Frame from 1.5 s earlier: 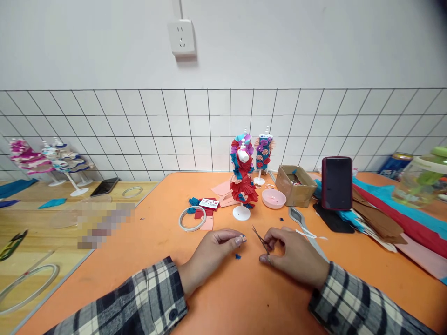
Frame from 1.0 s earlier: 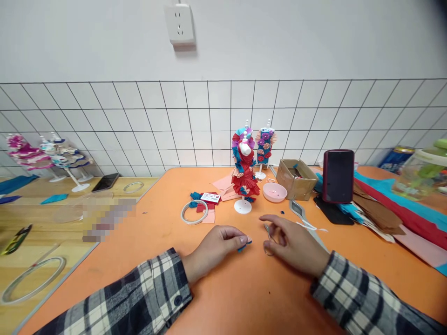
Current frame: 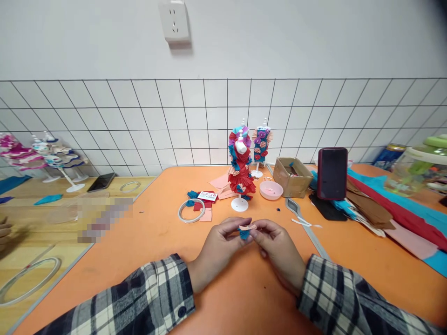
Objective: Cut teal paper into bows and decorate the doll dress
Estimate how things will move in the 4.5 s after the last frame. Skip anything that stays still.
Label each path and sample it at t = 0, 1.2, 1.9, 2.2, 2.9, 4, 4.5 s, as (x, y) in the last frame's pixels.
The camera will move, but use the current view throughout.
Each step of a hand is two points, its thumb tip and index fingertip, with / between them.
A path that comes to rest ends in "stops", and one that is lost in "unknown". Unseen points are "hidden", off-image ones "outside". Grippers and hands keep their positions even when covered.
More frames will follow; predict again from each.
small metal scissors: hidden hidden (267, 231) (266, 235) (275, 236) (253, 256) (258, 258)
small teal and pink paper bow piece: (245, 233) (250, 255) (240, 233) (240, 234) (239, 231) (241, 239) (242, 245)
left hand: (253, 236)/(253, 222) (256, 261)/(254, 263) (245, 239)/(242, 243) (245, 240)/(242, 243) (244, 236)/(240, 239) (247, 244)/(242, 246) (250, 256)/(239, 258)
right hand: (250, 230)/(249, 229) (250, 251)/(250, 252) (267, 239)/(268, 239) (274, 239)/(269, 239) (289, 241)/(284, 246) (253, 275)/(251, 255) (259, 276)/(255, 267)

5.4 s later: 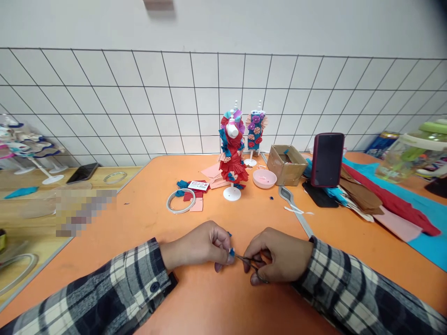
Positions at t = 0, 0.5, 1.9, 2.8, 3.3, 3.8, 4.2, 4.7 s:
small metal scissors: (251, 262) (251, 265) (248, 263) (249, 254) (250, 218) (250, 218) (245, 228) (256, 227)
small teal and pink paper bow piece: (231, 252) (232, 254) (232, 251) (233, 240) (230, 223) (235, 226) (237, 233) (239, 224)
left hand: (237, 263)/(228, 264) (235, 266)/(228, 267) (236, 261)/(228, 262) (240, 253)/(227, 249) (238, 230)/(235, 230) (240, 231)/(240, 232) (245, 240)/(246, 238) (237, 222)/(245, 225)
right hand: (252, 283)/(247, 275) (251, 295)/(247, 281) (251, 288)/(246, 278) (249, 279)/(244, 269) (250, 234)/(245, 229) (245, 228)/(242, 223) (243, 232)/(240, 227) (249, 224)/(247, 224)

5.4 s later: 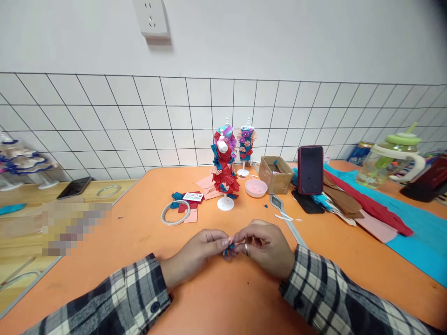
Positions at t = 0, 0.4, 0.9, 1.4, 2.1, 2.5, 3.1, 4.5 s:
small metal scissors: (245, 246) (236, 244) (238, 256) (236, 255) (238, 251) (238, 252) (238, 252) (236, 243)
small teal and pink paper bow piece: (230, 247) (224, 231) (223, 226) (227, 235) stops
left hand: (231, 243)/(235, 254) (222, 228)/(227, 235) (222, 227)/(218, 224) (228, 237)/(225, 233) (228, 240)/(227, 242) (228, 240)/(227, 241) (229, 243)/(228, 243) (230, 236)/(227, 236)
right hand: (235, 246)/(234, 242) (232, 265)/(236, 258) (230, 275)/(233, 269) (230, 275)/(233, 267) (234, 274)/(238, 272) (233, 273)/(241, 271) (234, 273)/(238, 271) (234, 260)/(240, 260)

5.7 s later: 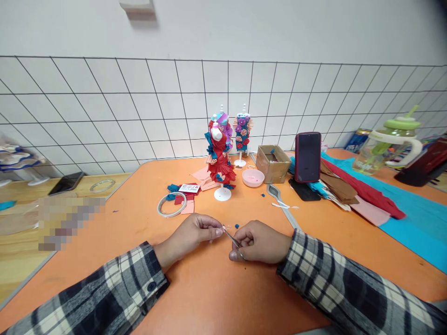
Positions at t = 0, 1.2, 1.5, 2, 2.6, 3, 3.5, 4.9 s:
small metal scissors: (235, 242) (237, 247) (237, 247) (237, 246) (239, 245) (239, 247) (245, 244) (241, 234)
small teal and pink paper bow piece: (223, 228) (224, 227) (224, 228) (223, 228) (223, 229) (222, 228) (225, 226) (215, 203)
left hand: (224, 233)/(226, 233) (226, 235)/(224, 236) (226, 236)/(224, 235) (225, 236)/(223, 237) (225, 237)/(221, 239) (225, 237)/(221, 239) (227, 234)/(223, 235) (204, 205)/(211, 203)
right hand: (228, 259)/(239, 260) (230, 266)/(233, 263) (229, 268)/(239, 266) (232, 264)/(236, 265) (234, 267)/(234, 265) (233, 269)/(234, 265) (235, 261)/(241, 260) (236, 254)/(233, 232)

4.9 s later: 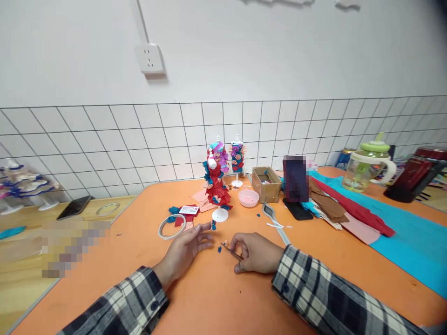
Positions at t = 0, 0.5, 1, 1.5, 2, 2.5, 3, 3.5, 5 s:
small metal scissors: (235, 255) (230, 264) (226, 261) stops
small teal and pink paper bow piece: (213, 225) (214, 217) (209, 216) (208, 217) (204, 214) (207, 216) (204, 220) (214, 223) (217, 237)
tiny teal paper scrap: hidden hidden (224, 264) (224, 264) (224, 264) (223, 253) hidden hidden hidden
left hand: (203, 227)/(210, 225) (220, 250)/(210, 217) (218, 243)/(206, 215) (213, 244)/(207, 216) (213, 238)/(202, 213) (215, 244)/(205, 216) (219, 241)/(203, 219) (215, 235)/(215, 222) (218, 240)/(219, 235)
right hand: (233, 276)/(231, 254) (235, 282)/(238, 270) (236, 257)/(234, 253) (221, 251)/(216, 246) (224, 250)/(221, 252) (226, 249)/(223, 252) (221, 245)/(216, 245) (247, 201)/(242, 202) (223, 239)/(216, 231)

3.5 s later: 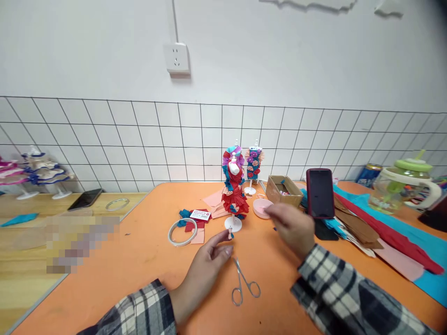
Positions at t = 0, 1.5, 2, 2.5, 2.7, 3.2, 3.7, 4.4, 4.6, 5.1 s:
small teal and pink paper bow piece: (230, 234) (233, 249) (237, 256) (238, 259) (238, 258) (237, 259) (235, 255) (238, 249) (235, 249) (232, 248)
left hand: (233, 247)/(230, 231) (235, 254)/(235, 248) (240, 260)/(241, 252) (237, 256)/(240, 256) (238, 256)/(242, 255) (242, 264)/(240, 258) (238, 260)/(236, 252) (240, 257)/(239, 248) (239, 255)/(237, 248) (234, 252)/(232, 247)
right hand: (270, 213)/(262, 212) (240, 253)/(232, 242) (241, 253)/(236, 253) (241, 254)/(238, 254) (241, 253)/(239, 254) (239, 257)/(238, 256) (262, 250)/(261, 251) (286, 180)/(281, 178) (291, 186)/(280, 185) (253, 221)/(246, 221)

